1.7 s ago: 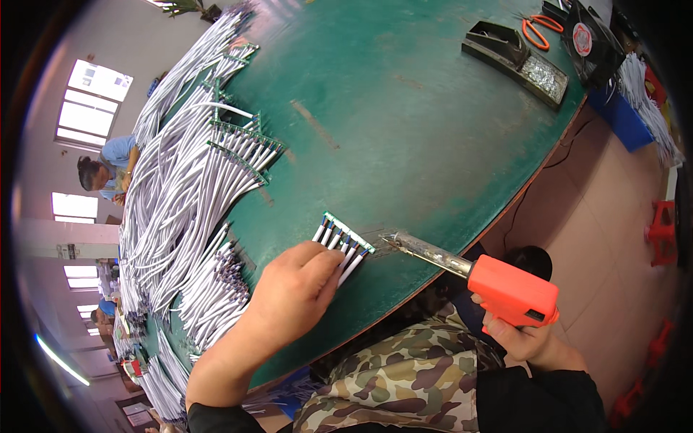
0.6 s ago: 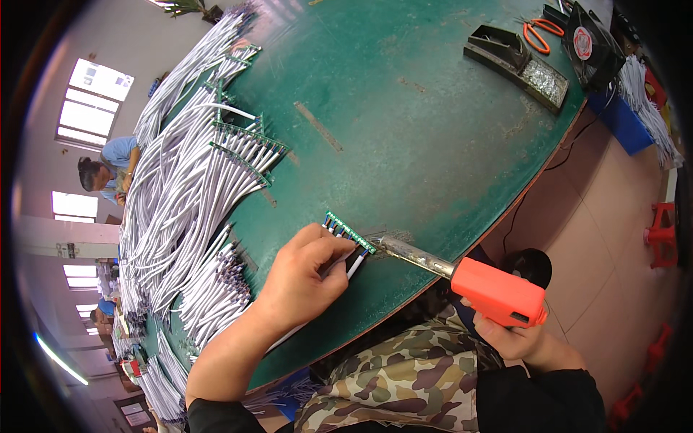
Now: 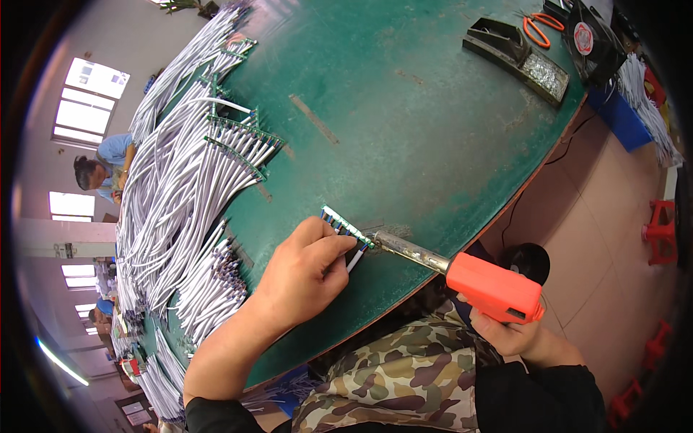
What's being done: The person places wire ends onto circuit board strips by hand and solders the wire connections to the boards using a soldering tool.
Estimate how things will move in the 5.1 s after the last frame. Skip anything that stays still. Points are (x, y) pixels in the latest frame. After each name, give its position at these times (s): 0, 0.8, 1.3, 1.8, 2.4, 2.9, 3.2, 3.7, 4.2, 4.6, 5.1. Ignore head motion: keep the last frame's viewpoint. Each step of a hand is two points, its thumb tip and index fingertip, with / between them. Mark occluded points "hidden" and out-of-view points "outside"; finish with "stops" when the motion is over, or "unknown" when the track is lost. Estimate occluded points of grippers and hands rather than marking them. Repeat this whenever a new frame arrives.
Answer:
orange soldering gun: (474, 280) (464, 280) (475, 276) (481, 276) (482, 275) (465, 271) (459, 269) (456, 272) (465, 271) (473, 270) (477, 270)
green circuit strip with long white wires: (334, 258) (336, 261) (335, 261) (324, 274) (339, 261) (338, 262) (339, 260) (339, 260) (328, 269) (321, 275) (338, 265)
left hand: (338, 258)/(352, 243) (337, 256)/(352, 242) (336, 256)/(352, 243) (332, 261)/(334, 252) (336, 259)/(338, 242) (330, 254)/(343, 238) stops
right hand: (474, 316)/(468, 299) (466, 323)/(468, 279) (474, 322)/(474, 290) (481, 313)/(475, 292) (481, 316)/(474, 291) (469, 310)/(466, 285) (461, 318)/(466, 284) (461, 318)/(463, 277) (464, 320)/(469, 279) (470, 318)/(476, 280) (477, 311)/(472, 286)

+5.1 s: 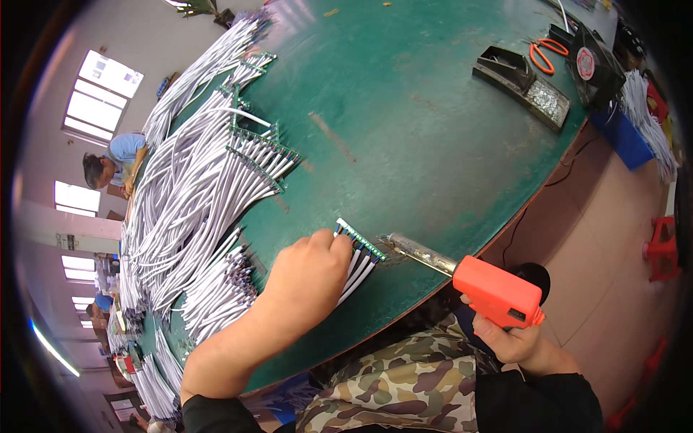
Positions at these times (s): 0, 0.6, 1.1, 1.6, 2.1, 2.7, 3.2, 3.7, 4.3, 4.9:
orange soldering gun: (479, 284) (463, 280) (454, 280) (452, 280) (462, 278) (470, 279) (469, 280) (470, 279) (458, 278) (458, 280)
green circuit strip with long white wires: (349, 276) (338, 293) (338, 293) (338, 293) (338, 292) (327, 295) (337, 292) (338, 295) stops
left hand: (333, 263)/(338, 254) (334, 261)/(350, 245) (335, 258)/(352, 244) (335, 259)/(352, 245) (335, 259)/(352, 244) (330, 257)/(335, 246) (331, 255)/(335, 243) (340, 255)/(347, 243) (344, 258)/(354, 243) (343, 257)/(356, 243)
right hand: (478, 322)/(474, 298) (465, 319)/(466, 288) (457, 324)/(460, 292) (454, 322)/(461, 284) (461, 322)/(465, 285) (467, 320)/(469, 293) (465, 327)/(470, 289) (465, 324)/(469, 289) stops

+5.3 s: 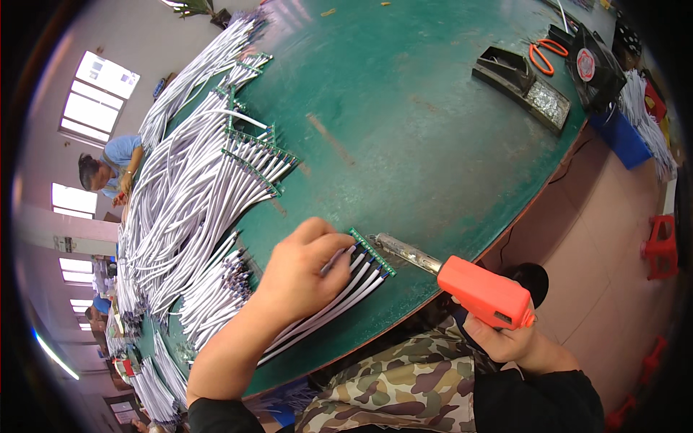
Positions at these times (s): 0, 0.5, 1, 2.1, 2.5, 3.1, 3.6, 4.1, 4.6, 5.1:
orange soldering gun: (465, 284) (467, 283) (459, 280) (446, 276) (458, 272) (497, 271) (526, 264) (541, 272) (609, 240) (645, 234)
green circuit strip with long white wires: (339, 299) (336, 300) (336, 300) (338, 299) (338, 298) (305, 313) (291, 327) (287, 325) (83, 327) (192, 172)
left hand: (339, 258)/(346, 245) (334, 256)/(342, 238) (338, 255)/(349, 240) (337, 256)/(348, 241) (340, 258)/(347, 243) (293, 291)/(294, 263) (271, 356)/(268, 333) (262, 349)/(261, 332) unknown
right hand: (464, 327)/(468, 293) (464, 327)/(468, 294) (457, 323)/(460, 287) (450, 318)/(459, 271) (459, 318)/(463, 273) (486, 313)/(483, 287) (512, 311)/(514, 278) (521, 316)/(527, 288) (585, 285)/(592, 246) (625, 271)/(628, 242)

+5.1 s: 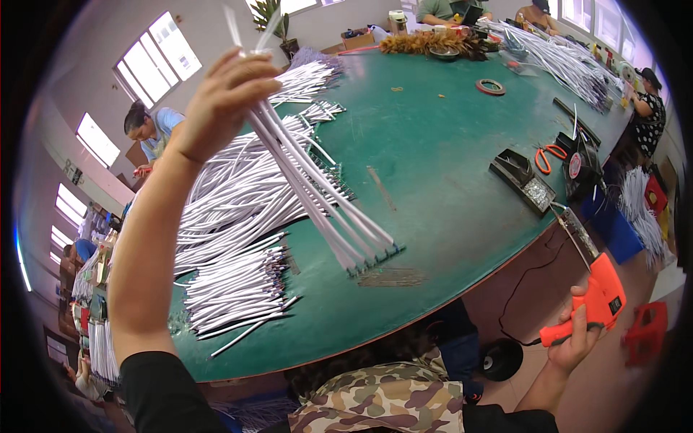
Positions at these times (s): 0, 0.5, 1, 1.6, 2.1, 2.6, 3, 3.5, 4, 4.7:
orange soldering gun: (601, 281) (588, 282) (566, 284) (533, 286) (573, 174) (477, 293) (479, 328) (460, 359) (456, 363) (449, 367)
green circuit strip with long white wires: (298, 168) (361, 220) (364, 219) (359, 239) stops
short white wire: (241, 323) (241, 323) (241, 323) (240, 322) (244, 298) (295, 291) (310, 335) (293, 324) stops
left hand: (257, 93)/(275, 84) (339, 182)/(364, 174) (411, 323)/(423, 284) (275, 324)/(273, 316) (263, 292)/(263, 286) (313, 292)/(325, 273) (345, 323)/(346, 302) (347, 334)/(361, 319) stops
right hand: (583, 309)/(586, 289) (567, 313)/(571, 292) (545, 319)/(550, 295) (515, 326)/(522, 295) (564, 250)/(571, 183) (467, 336)/(467, 305) (470, 362)/(470, 336) (448, 386)/(451, 365) (448, 390)/(456, 358) (446, 381)/(448, 371)

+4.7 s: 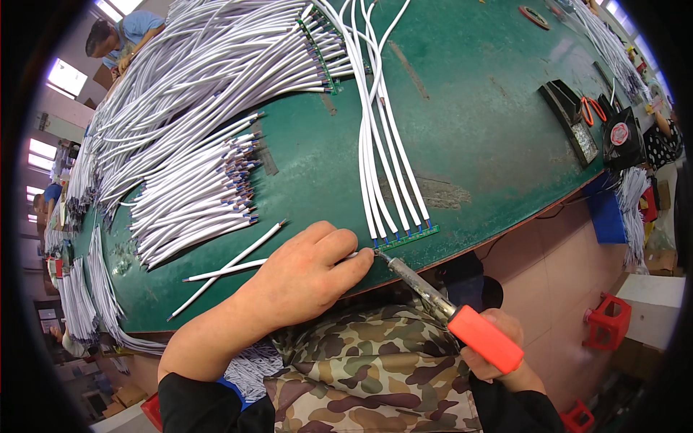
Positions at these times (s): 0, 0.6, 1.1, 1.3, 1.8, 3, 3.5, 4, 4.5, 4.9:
orange soldering gun: (469, 326) (469, 325) (468, 327) (478, 326) (516, 286) (504, 297) (480, 318) (469, 323) (466, 324) (463, 327)
short white wire: (225, 268) (225, 268) (225, 268) (225, 268) (225, 268) (263, 279) (267, 279) stops
left hand: (343, 274)/(369, 254) (344, 272)/(368, 255) (344, 272)/(368, 255) (344, 272)/(369, 255) (344, 273)/(367, 255) (327, 273)/(351, 257) (334, 271)/(359, 254) stops
right hand: (464, 343)/(467, 331) (464, 345)/(469, 329) (466, 345)/(484, 316) (467, 345)/(480, 320) (490, 331)/(494, 289) (489, 343)/(478, 297) (460, 354)/(474, 318) (466, 343)/(468, 325) (457, 350)/(478, 313) (458, 348)/(480, 314)

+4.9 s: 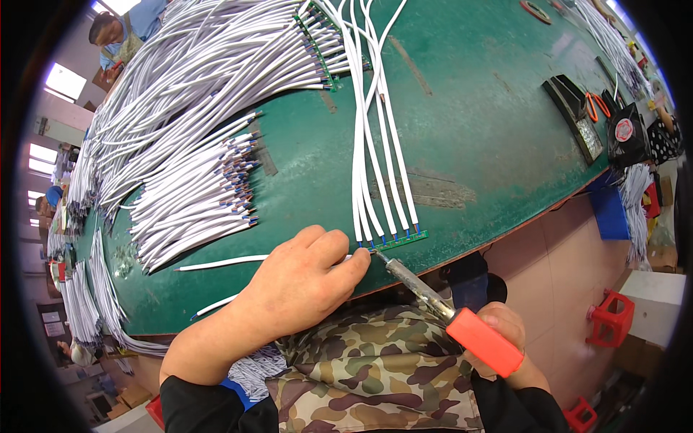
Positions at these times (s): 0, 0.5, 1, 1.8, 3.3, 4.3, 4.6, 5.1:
orange soldering gun: (468, 329) (475, 327) (471, 326) (482, 328) (515, 316) (481, 321) (477, 322) (482, 324)
short white wire: (273, 283) (281, 287) (280, 288) (281, 286) (257, 278) stops
left hand: (337, 277)/(363, 258) (337, 277)/(362, 257) (337, 275)/(364, 258) (336, 275)/(362, 257) (340, 274)/(366, 256) (353, 269)/(375, 252) stops
right hand: (463, 350)/(485, 316) (458, 349)/(493, 316) (457, 349)/(485, 315) (476, 347)/(483, 321) (493, 343)/(494, 322) (467, 349)/(480, 324) (470, 349)/(480, 323) (462, 354)/(496, 314)

